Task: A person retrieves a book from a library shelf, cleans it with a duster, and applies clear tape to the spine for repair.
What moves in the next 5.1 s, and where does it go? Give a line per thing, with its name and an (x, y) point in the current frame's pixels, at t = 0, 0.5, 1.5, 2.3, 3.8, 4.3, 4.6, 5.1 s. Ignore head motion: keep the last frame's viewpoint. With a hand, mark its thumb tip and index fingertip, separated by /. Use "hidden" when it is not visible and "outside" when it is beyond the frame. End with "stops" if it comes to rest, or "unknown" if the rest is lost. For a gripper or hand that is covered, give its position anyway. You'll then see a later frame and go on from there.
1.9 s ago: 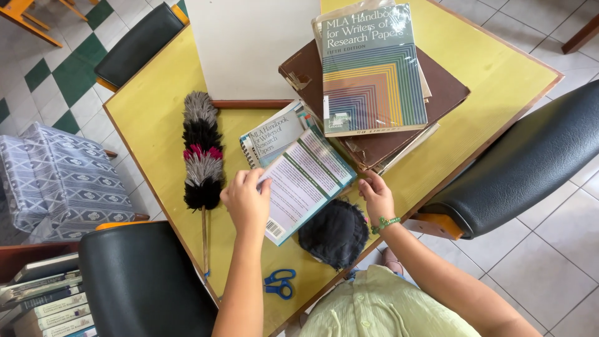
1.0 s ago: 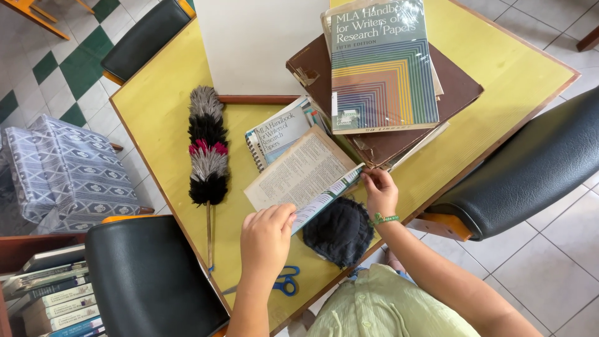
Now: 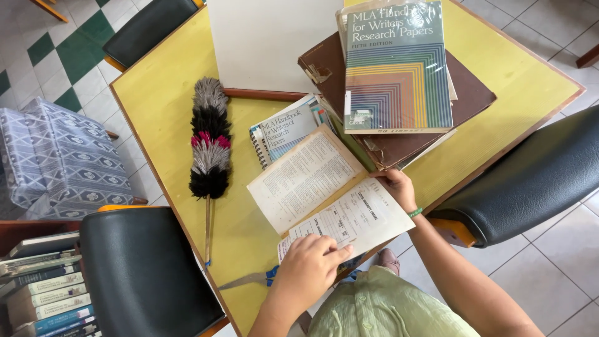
thick Norton Introduction to Literature paperback: (323, 197) (326, 204) (306, 176) (305, 217) (319, 241) (296, 270) (259, 306) outside
round dark cleaning cloth: (348, 263) (348, 263) (348, 263) (348, 263) (348, 263) (348, 263) (348, 263) (312, 253)
left hand: (336, 259)/(352, 249) (348, 270)/(360, 253) (310, 217)/(315, 195) (294, 268)/(273, 226) (259, 297)/(277, 256) (236, 316)/(264, 261) (220, 330)/(221, 299) outside
right hand: (373, 180)/(372, 175) (381, 197)/(385, 182) (380, 236)/(374, 236) (339, 223)/(331, 197) (367, 222)/(354, 216) (337, 259)/(320, 229) (287, 271)/(277, 249) (316, 235)/(309, 222)

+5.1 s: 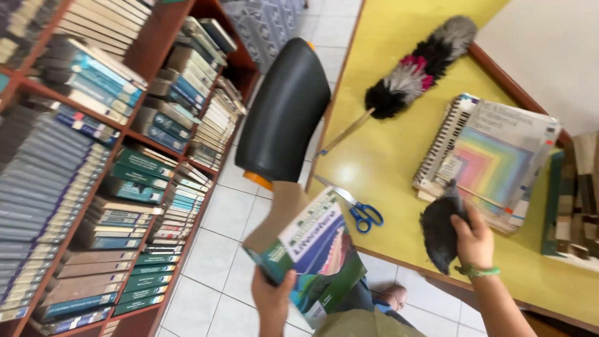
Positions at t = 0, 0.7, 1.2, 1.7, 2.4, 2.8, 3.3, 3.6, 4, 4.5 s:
thick Norton Introduction to Literature paperback: (307, 255) (286, 217) (258, 286) (349, 274) (459, 231) (416, 244) (460, 230) (459, 240) (465, 232) (454, 243)
round dark cleaning cloth: (442, 229) (204, 328) (297, 221) (415, 235) (515, 231) (460, 242) (450, 242) (532, 235) (446, 244) (518, 237)
left hand: (293, 271)/(277, 259) (273, 308)/(260, 281) (231, 331)/(230, 294) (319, 313)/(309, 274) (432, 262)/(417, 217) (436, 261)/(426, 228) (427, 263)/(415, 241) (436, 267)/(427, 228) (424, 253)/(419, 235) (437, 276)/(426, 221)
right hand: (452, 221)/(454, 207) (212, 310)/(191, 288) (277, 240)/(270, 213) (406, 207)/(399, 200) (507, 192)/(500, 191) (450, 237)/(449, 208) (415, 234)/(412, 209) (536, 202)/(531, 206) (419, 243)/(418, 217) (532, 213)/(517, 199)

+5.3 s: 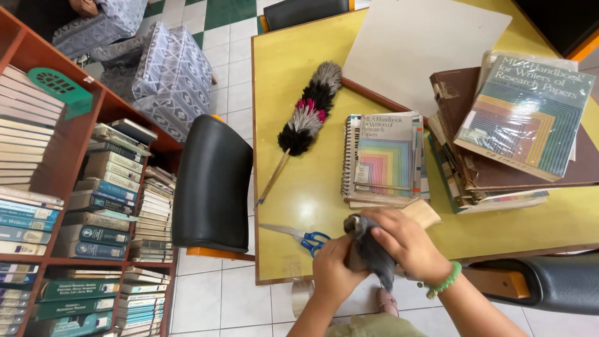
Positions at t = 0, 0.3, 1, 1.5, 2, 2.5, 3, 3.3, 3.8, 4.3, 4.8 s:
thick Norton Introduction to Literature paperback: (398, 232) (374, 252) (366, 260) (359, 272) (350, 249) (355, 255) (354, 248) (354, 250) (354, 249) (353, 250) (350, 262)
round dark cleaning cloth: (373, 249) (390, 247) (392, 237) (386, 232) (394, 217) (398, 245) (387, 230) (356, 261) (325, 272) (329, 271) (348, 269)
left hand: (376, 263)/(356, 237) (370, 278)/(348, 248) (360, 288)/(344, 257) (344, 302)/(334, 268) (334, 289)/(312, 268) (330, 298)/(315, 274) (343, 296)/(318, 270) (335, 280)/(315, 265) (297, 281)/(312, 270) (295, 278)/(315, 273) (293, 277)/(317, 277)
right hand: (376, 229)/(362, 215) (377, 238)/(366, 221) (389, 228)/(386, 215) (361, 243)/(352, 231) (393, 210)/(388, 214) (402, 230)/(392, 241) (384, 210)/(388, 200) (343, 288)/(338, 259) (316, 306)/(299, 274) (312, 293)/(303, 260) (333, 299)/(319, 267)

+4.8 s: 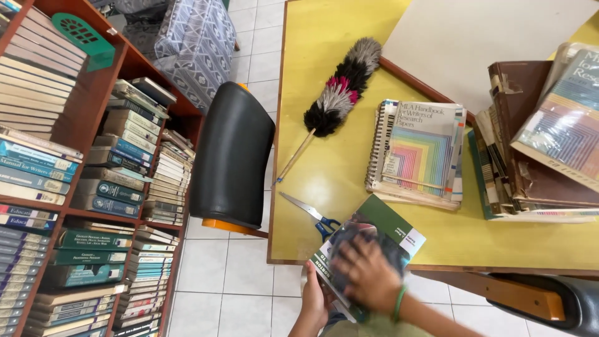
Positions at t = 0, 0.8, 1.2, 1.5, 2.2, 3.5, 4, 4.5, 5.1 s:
thick Norton Introduction to Literature paperback: (368, 255) (361, 257) (371, 259) (375, 250) (364, 264) (383, 258) (430, 255) (399, 261) (413, 255)
round dark cleaning cloth: (367, 262) (390, 258) (355, 253) (340, 266) (392, 219) (385, 268) (441, 200) (428, 251) (373, 247)
left hand: (308, 261)/(331, 264) (306, 264)/(327, 269) (307, 263)/(329, 260) (307, 266)/(330, 261) (313, 262)/(334, 263) (342, 261)/(329, 255) (387, 303)/(394, 262) (370, 290)/(382, 288) (369, 282)/(384, 276)
right hand: (347, 290)/(337, 256) (373, 274)/(361, 260) (334, 264)/(327, 237) (326, 282)/(313, 252) (366, 234)/(361, 210) (358, 279)/(356, 246) (462, 213)/(453, 210) (425, 247)/(414, 232) (354, 263)/(351, 244)

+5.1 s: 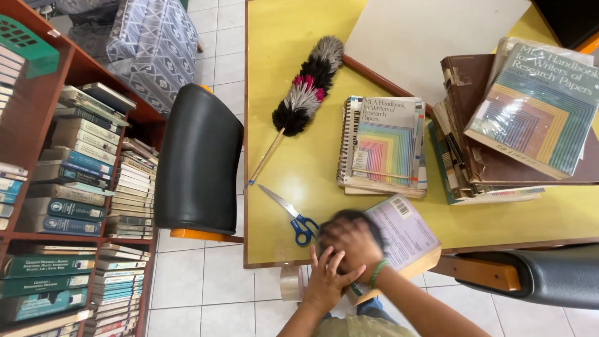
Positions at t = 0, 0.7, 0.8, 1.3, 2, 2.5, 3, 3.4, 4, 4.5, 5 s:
thick Norton Introduction to Literature paperback: (388, 243) (389, 243) (383, 242) (387, 244) (373, 245) (384, 247) (385, 246) (382, 250) (379, 248) (396, 258) (346, 253)
round dark cleaning cloth: (350, 239) (351, 242) (370, 245) (349, 240) (414, 249) (376, 225) (379, 219) (393, 216) (429, 244) (428, 232) (387, 229)
left hand: (349, 274)/(363, 266) (337, 262)/(350, 251) (327, 262)/(347, 249) (335, 263)/(351, 253) (330, 265)/(353, 252) (334, 264)/(347, 253) (335, 260)/(345, 253) (336, 261)/(344, 253) (338, 263)/(344, 255) (384, 299)/(376, 263) (340, 285)/(303, 264)
right hand: (333, 257)/(329, 238) (334, 264)/(325, 242) (352, 268)/(343, 242) (332, 259)/(326, 235) (388, 272)/(381, 245) (356, 231)/(349, 215) (353, 217)/(359, 217) (366, 223)/(365, 207) (401, 253)/(405, 226) (418, 223)/(419, 224) (382, 207)/(369, 183)

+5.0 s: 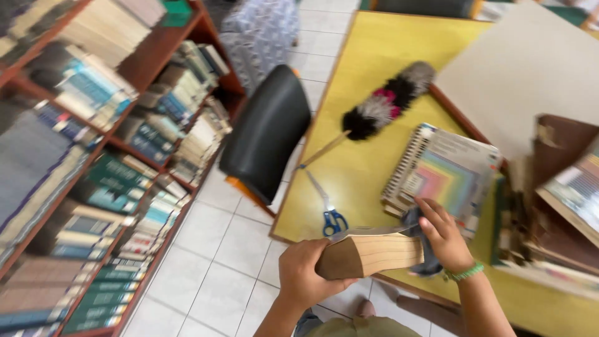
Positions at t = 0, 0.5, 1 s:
thick Norton Introduction to Literature paperback: (370, 255) (259, 263) (108, 278)
round dark cleaning cloth: (421, 243) (339, 265) hidden
left hand: (355, 276)/(330, 243) (235, 309)/(220, 255) (34, 322)/(21, 283)
right hand: (420, 230)/(415, 205) (293, 285)/(289, 230) (136, 258)/(148, 225)

